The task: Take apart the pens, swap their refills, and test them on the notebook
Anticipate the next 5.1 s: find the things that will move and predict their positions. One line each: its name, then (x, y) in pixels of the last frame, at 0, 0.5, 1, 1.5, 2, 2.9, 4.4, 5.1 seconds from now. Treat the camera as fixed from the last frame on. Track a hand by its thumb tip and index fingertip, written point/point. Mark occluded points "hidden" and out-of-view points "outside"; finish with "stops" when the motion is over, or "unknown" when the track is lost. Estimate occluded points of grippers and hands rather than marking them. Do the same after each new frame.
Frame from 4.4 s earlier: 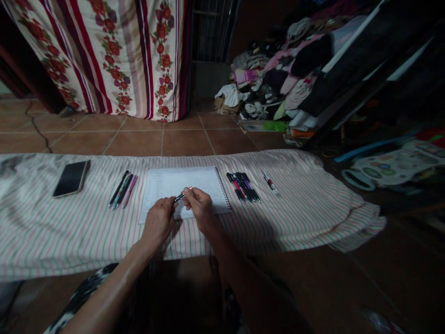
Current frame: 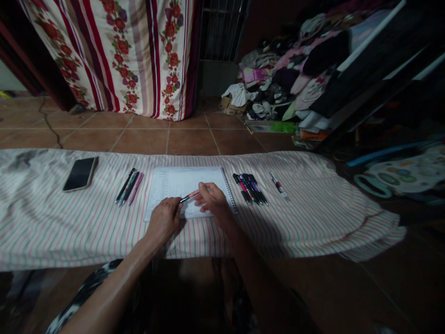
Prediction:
orange pen grip section: (194, 193) (194, 194) (193, 195) (196, 193) (196, 192) (205, 186) (219, 190) (218, 190)
right hand: (197, 185)/(197, 190) (197, 192)/(196, 192) (197, 190)/(196, 193) (199, 192)/(197, 183) (200, 188)/(199, 185) (209, 185)/(207, 183) (217, 192)/(219, 188) (197, 201)/(197, 194)

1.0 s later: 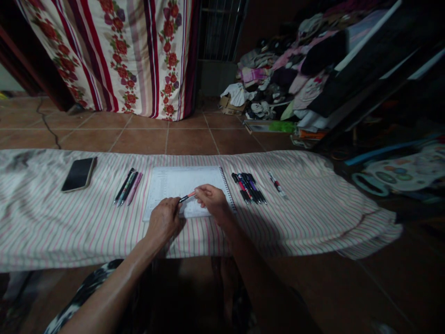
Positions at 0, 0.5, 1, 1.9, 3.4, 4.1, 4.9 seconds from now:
black pen barrel: (182, 199) (182, 200) (182, 201) (182, 201) (184, 201) (188, 200) (192, 189)
orange pen grip section: (193, 194) (195, 193) (195, 191) (204, 185) (218, 189) (217, 189) hidden
left hand: (178, 206)/(182, 202) (179, 206)/(182, 203) (179, 206)/(181, 202) (180, 206)/(181, 202) (182, 206)/(183, 204) (187, 206)/(188, 205) (199, 203)/(200, 202)
right hand: (196, 189)/(195, 192) (198, 192)/(196, 183) (199, 187)/(198, 185) (208, 184)/(206, 182) (217, 191)/(218, 187) (196, 200)/(196, 194) (207, 188)/(208, 189)

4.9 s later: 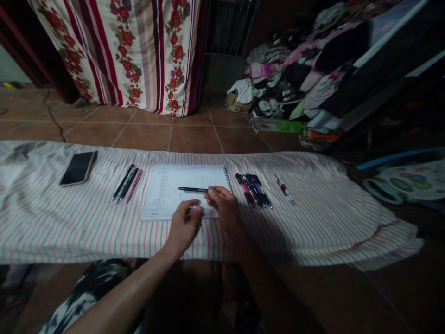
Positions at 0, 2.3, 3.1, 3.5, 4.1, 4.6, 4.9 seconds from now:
black pen barrel: (193, 189) hidden (158, 193) stops
right hand: (209, 189)/(209, 190) (205, 190)/(205, 191) (209, 189)/(209, 189) (210, 190)/(211, 189) (206, 194)/(205, 194) (206, 198)/(202, 196) (205, 199)/(200, 197)

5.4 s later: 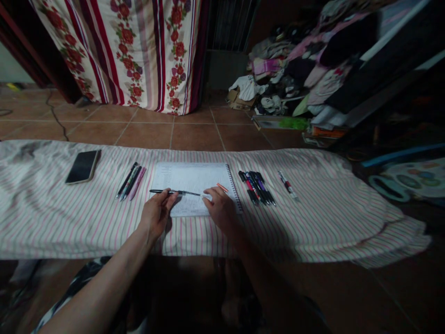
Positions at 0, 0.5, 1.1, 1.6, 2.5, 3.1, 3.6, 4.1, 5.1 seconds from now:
black pen barrel: (165, 191) (165, 191) (170, 191) (170, 191) (182, 191) (195, 200) (192, 200) (179, 203) (164, 218)
left hand: (168, 194)/(168, 191) (168, 192)/(170, 191) (175, 193)/(176, 192) (173, 192)/(174, 191) (180, 193)/(181, 193) (198, 205)/(199, 202) (191, 207)/(187, 201) (180, 207)/(184, 209) (169, 225)/(173, 216)
right hand: (206, 198)/(203, 194) (205, 196)/(203, 193) (211, 193)/(207, 190) (219, 189)/(215, 184) (208, 197)/(208, 187) (196, 201)/(192, 196) (193, 203)/(187, 196) (178, 209)/(174, 199) unknown

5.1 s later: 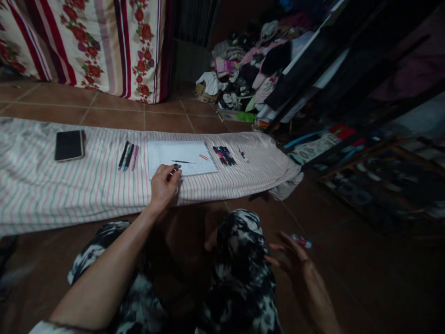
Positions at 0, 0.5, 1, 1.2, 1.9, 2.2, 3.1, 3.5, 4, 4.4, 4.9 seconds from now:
black pen barrel: (175, 169) (171, 169) (177, 173) (178, 172) (181, 174) (182, 175) (179, 175) (175, 171) (166, 168) (161, 164) (159, 154)
left hand: (180, 171)/(180, 168) (175, 173)/(177, 170) (181, 176)/(182, 175) (182, 175)/(183, 175) (187, 178)/(186, 179) (187, 178)/(186, 182) (183, 179)/(184, 179) (178, 175)/(179, 172) (168, 173)/(170, 171) (163, 168)/(164, 166) (164, 156)/(162, 158)
right hand: (302, 254)/(278, 233) (296, 244)/(274, 233) (291, 222)/(275, 221) (296, 219)/(275, 217) (275, 208)/(263, 209) (279, 197)/(270, 195) (266, 202)/(258, 204) (251, 195)/(243, 193) (226, 196)/(221, 193) (192, 156)/(192, 156) (199, 141)/(198, 141)

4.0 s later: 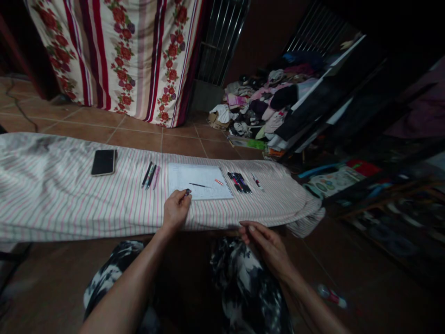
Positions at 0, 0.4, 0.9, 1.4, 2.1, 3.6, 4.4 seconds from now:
black pen barrel: (187, 192) (182, 188) (181, 178) (190, 177) (189, 176) (184, 176) (186, 177)
left hand: (189, 197)/(190, 195) (184, 192)/(185, 189) (185, 181)/(184, 182) (193, 180)/(192, 178) (194, 177)/(192, 175) (188, 178)/(188, 176) (191, 179)/(189, 177)
right hand: (248, 228)/(241, 224) (214, 183)/(212, 182) (218, 168)/(216, 168) (228, 176)/(225, 174) (225, 181)/(222, 179) (210, 182)/(208, 181) (219, 184)/(220, 183)

